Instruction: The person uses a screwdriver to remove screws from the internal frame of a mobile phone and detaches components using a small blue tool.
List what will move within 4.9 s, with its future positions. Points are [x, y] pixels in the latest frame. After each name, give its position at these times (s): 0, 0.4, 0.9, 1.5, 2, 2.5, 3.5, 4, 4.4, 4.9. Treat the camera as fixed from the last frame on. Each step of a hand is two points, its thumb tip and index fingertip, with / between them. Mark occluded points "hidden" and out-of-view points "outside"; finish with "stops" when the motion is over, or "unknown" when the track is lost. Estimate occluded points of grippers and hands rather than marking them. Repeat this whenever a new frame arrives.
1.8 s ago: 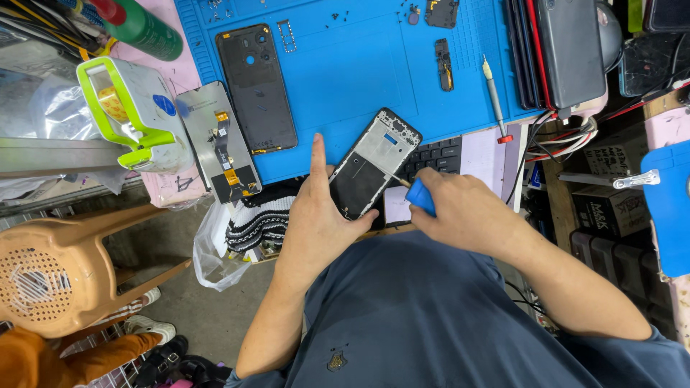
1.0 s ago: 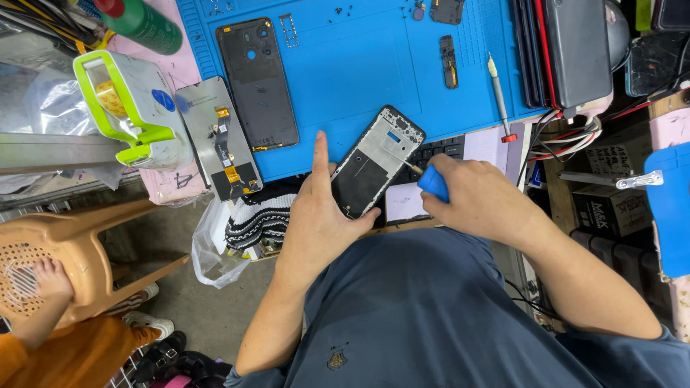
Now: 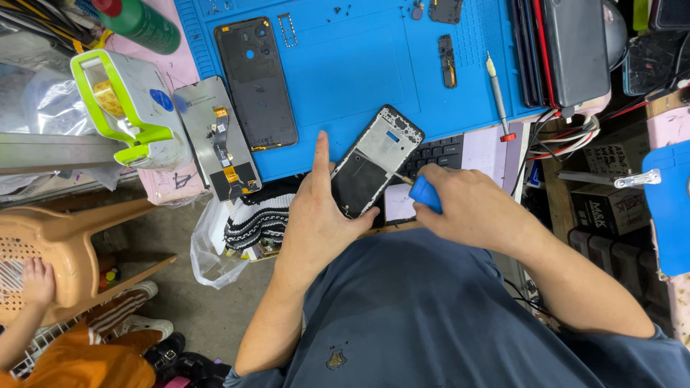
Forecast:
black and silver phone internal frame: [376, 162] [392, 176] [415, 151] [422, 140] [429, 132] [426, 146] [371, 113] [374, 108] [382, 93] [382, 93]
blue electric screwdriver tool: [425, 193] [464, 155] [492, 148] [495, 141] [502, 146] [501, 154] [466, 151] [457, 161] [451, 183] [469, 201]
left hand: [374, 214]/[316, 132] [372, 227]/[350, 131] [431, 307]/[459, 282] [489, 369]/[543, 327] [412, 192]/[361, 76] [414, 202]/[382, 85] [371, 97]/[355, 68] [373, 94]/[343, 66] [398, 158]/[414, 133] [348, 165]/[340, 167]
right hand: [421, 204]/[426, 183] [441, 168]/[451, 142] [478, 149]/[480, 122] [489, 140]/[486, 116] [498, 146]/[501, 114] [488, 157]/[490, 122] [460, 154]/[458, 131] [448, 172]/[447, 145] [446, 202]/[445, 162] [474, 225]/[462, 173]

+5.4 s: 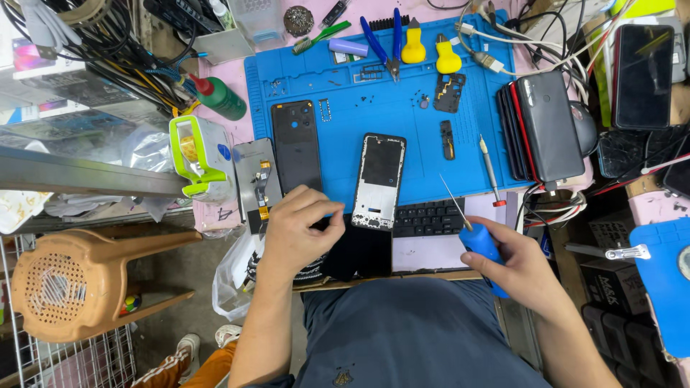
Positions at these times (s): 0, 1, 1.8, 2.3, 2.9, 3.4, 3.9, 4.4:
blue electric screwdriver tool: [479, 244] outside outside outside stops
left hand: [337, 211]/[337, 207] [354, 180]/[344, 191] [351, 174]/[342, 183] [363, 176]/[357, 179] [362, 140]/[354, 139] unknown
right hand: [467, 258]/[469, 220] outside outside [565, 147]/[567, 142] outside outside outside outside

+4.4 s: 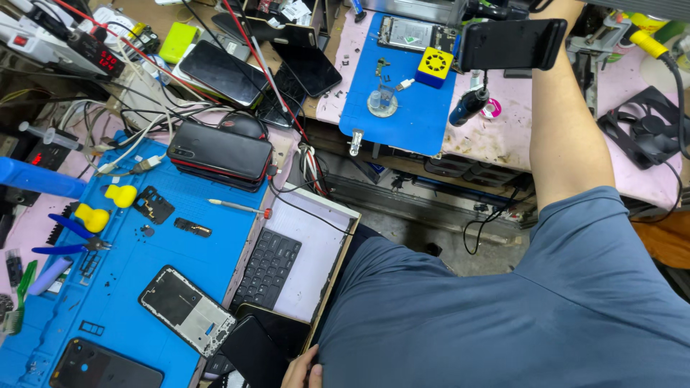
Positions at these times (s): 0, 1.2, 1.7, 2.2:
left hand: [317, 362]/[313, 347] outside/[321, 377] outside outside

